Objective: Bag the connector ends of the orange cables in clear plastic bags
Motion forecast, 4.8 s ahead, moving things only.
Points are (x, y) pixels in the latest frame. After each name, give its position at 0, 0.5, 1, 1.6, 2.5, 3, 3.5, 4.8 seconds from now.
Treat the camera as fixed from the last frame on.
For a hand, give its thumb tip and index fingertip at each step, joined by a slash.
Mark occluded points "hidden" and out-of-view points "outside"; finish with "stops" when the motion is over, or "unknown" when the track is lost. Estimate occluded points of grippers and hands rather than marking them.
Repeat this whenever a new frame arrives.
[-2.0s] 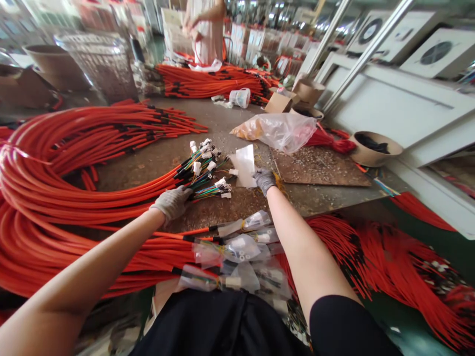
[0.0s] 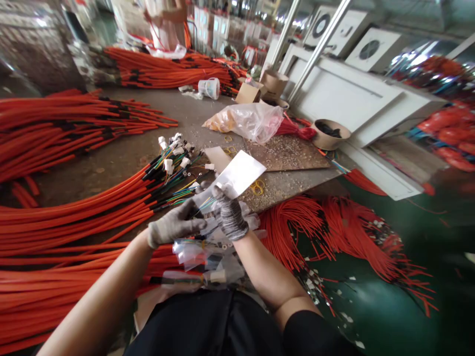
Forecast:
orange cable with white connector: (148, 225) (155, 214) (157, 236) (148, 237) (157, 238) (166, 251) (165, 257) hidden
clear plastic bag: hidden (217, 197) (208, 186) (194, 177) (196, 178) (236, 237) (232, 245) hidden
yellow rubber band: hidden hidden hidden (211, 210) (219, 218) (224, 223) (218, 248) hidden
clear plastic bag: hidden hidden hidden hidden hidden hidden (222, 163) (213, 177)
left hand: (207, 218)/(209, 200) (201, 202)/(198, 202) (206, 203)/(205, 203) (199, 201)/(198, 204) (199, 201)/(193, 196) (217, 234)/(215, 238) (166, 202)/(170, 198) unknown

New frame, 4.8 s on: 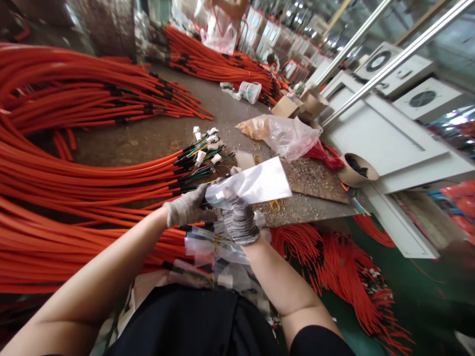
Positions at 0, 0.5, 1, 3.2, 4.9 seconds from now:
orange cable with white connector: hidden (152, 209) (164, 219) (158, 238) hidden
clear plastic bag: (251, 184) (228, 186) (220, 185) (239, 246) (229, 246)
yellow rubber band: hidden hidden hidden (221, 222) (210, 244)
right hand: (231, 187)/(228, 181) (213, 207)/(216, 201) (264, 192)/(261, 188) (216, 195)/(218, 200) (221, 198)/(226, 183)

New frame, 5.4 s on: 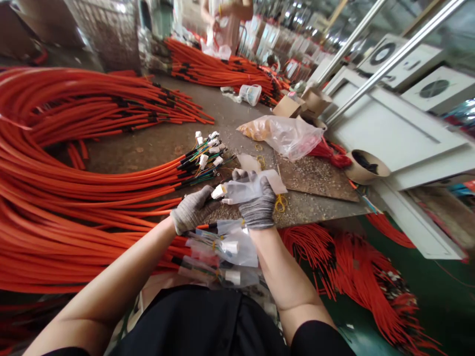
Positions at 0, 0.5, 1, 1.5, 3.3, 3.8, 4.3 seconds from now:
orange cable with white connector: (168, 217) (159, 212) (164, 219) hidden hidden (161, 231) hidden
clear plastic bag: (251, 188) (226, 189) (219, 187) hidden hidden (243, 223) (243, 223)
orange cable with white connector: hidden hidden hidden hidden hidden (160, 207) (175, 198)
left hand: (220, 203)/(216, 200) (209, 192)/(209, 180) (213, 205)/(211, 205) unknown
right hand: (261, 173)/(248, 173) (212, 207)/(212, 199) (270, 191)/(267, 188) (276, 190)/(274, 188) unknown

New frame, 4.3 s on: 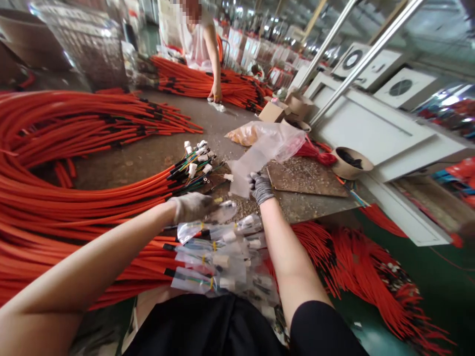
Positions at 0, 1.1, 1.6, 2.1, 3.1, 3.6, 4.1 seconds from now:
orange cable with white connector: (163, 212) (164, 223) (151, 222) (160, 234) (152, 232) (157, 222) (157, 243)
clear plastic bag: hidden (229, 194) (222, 197) (220, 194) (208, 195) (204, 177) (230, 233)
yellow rubber band: hidden hidden hidden hidden (199, 201) (185, 201) (219, 221)
left hand: (218, 209)/(209, 214) (215, 200)/(207, 197) (202, 198)/(204, 186) (211, 213)/(207, 217) (205, 205)/(204, 197) (201, 190)/(195, 189) (215, 230)/(210, 234)

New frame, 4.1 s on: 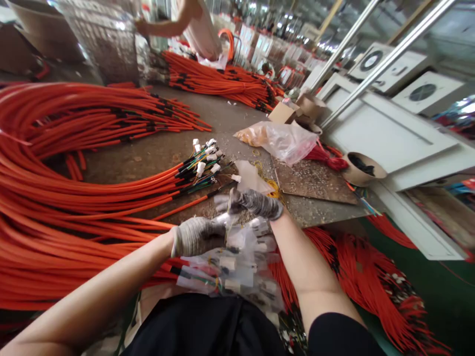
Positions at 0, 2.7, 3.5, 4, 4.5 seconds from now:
orange cable with white connector: hidden (205, 219) (212, 213) (214, 213) (201, 221)
clear plastic bag: hidden (281, 199) (261, 180) (258, 180) (273, 197)
yellow rubber band: hidden hidden (273, 195) (263, 194) (264, 205)
left hand: (224, 229)/(218, 232) (259, 202)/(254, 190) (255, 190)/(249, 190) (268, 201)/(255, 197) (260, 209)/(259, 198)
right hand: (231, 187)/(231, 192) (252, 214)/(253, 204) (272, 199)/(271, 196) (267, 191)/(266, 194) (268, 207)/(266, 185)

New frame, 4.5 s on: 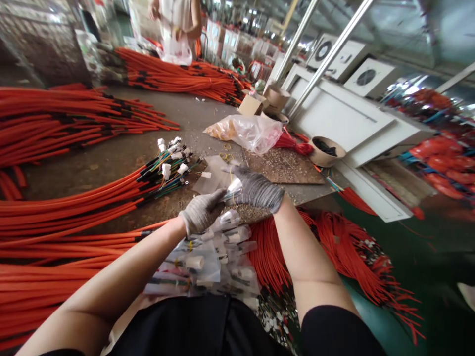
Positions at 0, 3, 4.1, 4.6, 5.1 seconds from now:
clear plastic bag: (234, 188) (229, 203) stops
orange cable with white connector: hidden (125, 222) (103, 229) (121, 233) (118, 236)
clear plastic bag: hidden (206, 176) (198, 192) (192, 186) (166, 182)
left hand: (224, 202)/(224, 191) (188, 198)/(183, 186) (167, 198)/(171, 187) (183, 208)/(181, 214) (175, 198)/(173, 201)
right hand: (228, 198)/(225, 177) (188, 198)/(195, 204) unknown

